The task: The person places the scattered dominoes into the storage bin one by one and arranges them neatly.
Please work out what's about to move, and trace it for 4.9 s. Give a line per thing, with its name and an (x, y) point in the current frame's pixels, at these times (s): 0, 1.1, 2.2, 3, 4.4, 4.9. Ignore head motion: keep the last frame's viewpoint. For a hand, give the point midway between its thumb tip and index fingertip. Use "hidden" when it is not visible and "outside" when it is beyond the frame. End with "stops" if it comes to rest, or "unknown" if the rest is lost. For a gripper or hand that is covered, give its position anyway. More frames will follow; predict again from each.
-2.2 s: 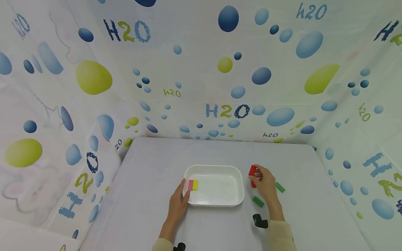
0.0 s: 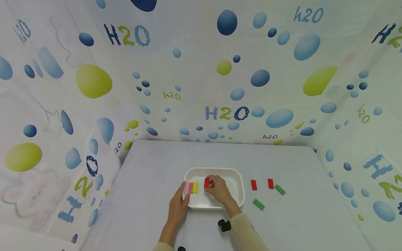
red domino: (207, 183) (201, 186) stops
right hand: (201, 184) (196, 187) (194, 189) (194, 189) (198, 184) (206, 181)

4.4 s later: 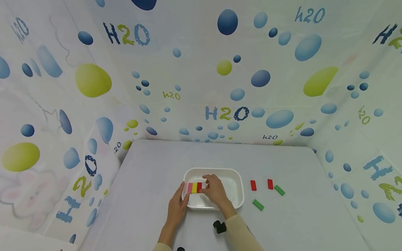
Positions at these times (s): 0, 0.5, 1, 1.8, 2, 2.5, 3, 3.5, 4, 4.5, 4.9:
right hand: (197, 184) (206, 181) (227, 178) (250, 175) (252, 175) (254, 177) (252, 180) (251, 182) (248, 184) stops

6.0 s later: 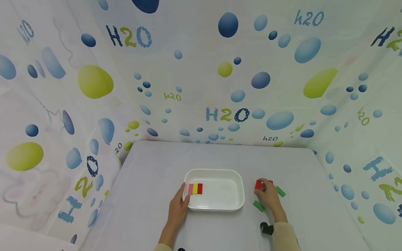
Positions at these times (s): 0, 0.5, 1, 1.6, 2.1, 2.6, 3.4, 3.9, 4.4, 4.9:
red domino: (258, 185) (260, 180) (259, 177) (253, 174) (238, 175) (223, 177) (209, 184) (206, 187) stops
right hand: (253, 186) (255, 181) (254, 178) (247, 174) (232, 175) (218, 178) (203, 185) (201, 188) stops

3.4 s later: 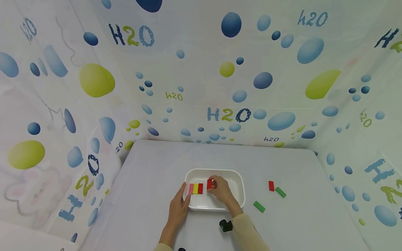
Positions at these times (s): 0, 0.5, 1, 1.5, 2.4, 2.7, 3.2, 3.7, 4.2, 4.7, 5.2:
right hand: (204, 185) (201, 188) (200, 188) (199, 188) (199, 189) (200, 188) (203, 186) (206, 180) (217, 174) (243, 170) (273, 172)

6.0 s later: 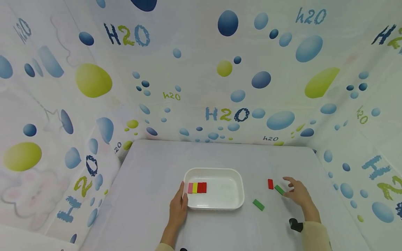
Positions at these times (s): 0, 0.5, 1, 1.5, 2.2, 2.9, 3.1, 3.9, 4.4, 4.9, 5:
green domino: (280, 190) (280, 190) (280, 191) (281, 192) (282, 192) (285, 192) (286, 190) (279, 180) (268, 174) (256, 172) (254, 171)
right hand: (279, 186) (275, 191) (274, 192) (275, 193) (276, 193) (279, 192) (280, 190) (274, 179) (263, 174) (250, 171) (247, 171)

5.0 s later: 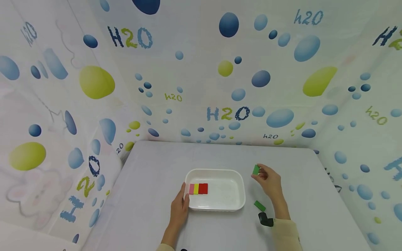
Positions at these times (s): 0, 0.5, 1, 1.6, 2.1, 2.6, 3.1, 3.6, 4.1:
green domino: (256, 170) (243, 169) (232, 172) (220, 178) (214, 182) (212, 184) (210, 186) stops
right hand: (250, 170) (236, 170) (225, 173) (214, 178) (207, 182) (206, 186) (204, 187) stops

